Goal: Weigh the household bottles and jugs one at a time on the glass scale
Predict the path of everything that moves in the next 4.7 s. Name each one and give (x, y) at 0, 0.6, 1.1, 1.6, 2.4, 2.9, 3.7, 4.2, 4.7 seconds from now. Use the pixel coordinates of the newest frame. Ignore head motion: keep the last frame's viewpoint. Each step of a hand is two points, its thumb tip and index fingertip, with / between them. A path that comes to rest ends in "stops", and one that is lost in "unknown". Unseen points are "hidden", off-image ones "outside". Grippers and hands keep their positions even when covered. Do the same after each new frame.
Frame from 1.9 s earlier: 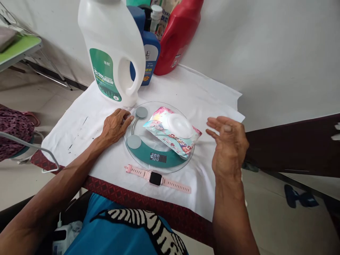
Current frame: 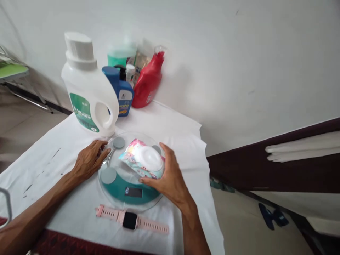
pink and teal wet wipes pack: (142, 159) (159, 154) (187, 118) (194, 126) stops
blue shampoo bottle: (123, 96) (123, 96) (123, 96) (123, 96) (132, 102) (164, 137) (163, 142) stops
right hand: (139, 179)/(158, 143) (160, 155)/(163, 149) (179, 115)/(193, 115) (128, 101)/(133, 89) (126, 102)/(139, 99) (156, 144)/(173, 133) (194, 175)/(177, 175) (189, 172)/(175, 180) (186, 171)/(175, 180)

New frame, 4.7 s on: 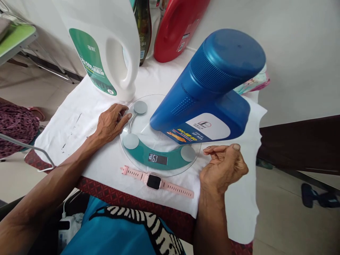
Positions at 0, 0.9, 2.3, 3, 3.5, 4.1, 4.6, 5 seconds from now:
blue shampoo bottle: (205, 101) (207, 101) (244, 32) (248, 25) stops
red OMO detergent jug: (178, 28) (178, 28) (178, 28) (185, 4) (207, 11) (273, 32) (231, 100) (239, 99)
right hand: (237, 143)/(213, 152) (244, 152)/(235, 128) (240, 31)/(260, 33) outside/(162, 19) unknown

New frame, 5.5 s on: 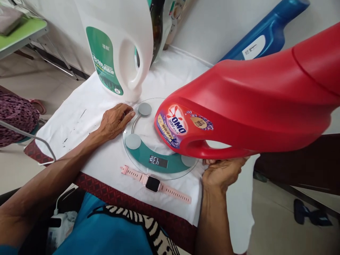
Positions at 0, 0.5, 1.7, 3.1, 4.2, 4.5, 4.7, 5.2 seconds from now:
red OMO detergent jug: (247, 106) (247, 106) (235, 106) hidden (298, 68) stops
dark green pump bottle: (157, 30) (157, 30) (157, 30) (157, 30) (174, 36) (211, 63) (209, 98) (194, 118)
right hand: (257, 151)/(220, 156) (240, 147)/(216, 160) (267, 149)/(232, 152) unknown

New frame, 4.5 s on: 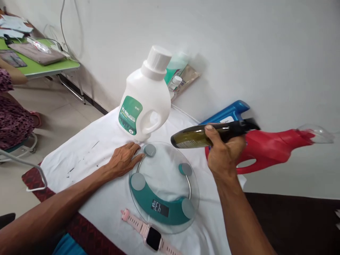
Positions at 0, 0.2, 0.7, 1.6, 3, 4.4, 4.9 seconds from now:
dark green pump bottle: (207, 135) (210, 162) (199, 174) (196, 165) (202, 165) (208, 116) (208, 116)
clear bottle with white cap: (175, 85) (175, 85) (175, 85) (175, 85) (175, 85) (171, 88) (181, 115)
right hand: (204, 125)/(212, 125) (203, 154)/(208, 148) (195, 181)/(205, 163) (218, 198)/(202, 187) (186, 165)/(206, 159) (159, 93)/(172, 89) unknown

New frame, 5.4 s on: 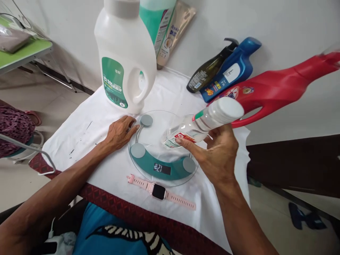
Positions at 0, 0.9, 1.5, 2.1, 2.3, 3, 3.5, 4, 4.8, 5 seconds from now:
clear bottle with white cap: (198, 126) (200, 128) (200, 128) (200, 128) (200, 128) (219, 78) (218, 77) (231, 65) stops
white jug with green label: (125, 57) (125, 57) (125, 57) (125, 57) (125, 57) (125, 57) (125, 57) (126, 65) (200, 64) (217, 110)
right hand: (176, 137)/(200, 122) (220, 148)/(204, 147) (214, 147)/(203, 147) (213, 147)/(209, 146) (186, 150)/(206, 129) (201, 84)/(224, 79) (200, 80)/(228, 76) (131, 53)/(141, 77) unknown

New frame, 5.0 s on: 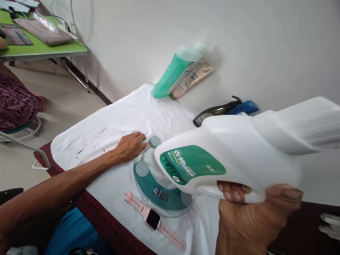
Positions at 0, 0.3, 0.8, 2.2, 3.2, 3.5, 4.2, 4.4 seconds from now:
white jug with green label: (231, 156) (234, 166) (231, 159) (231, 159) (296, 158) (262, 145) (253, 143) (253, 143)
right hand: (282, 174)/(258, 195) (318, 209)/(254, 199) (235, 210)/(205, 202) (256, 218)/(232, 204) (330, 175)/(305, 202) (279, 148)/(271, 164) unknown

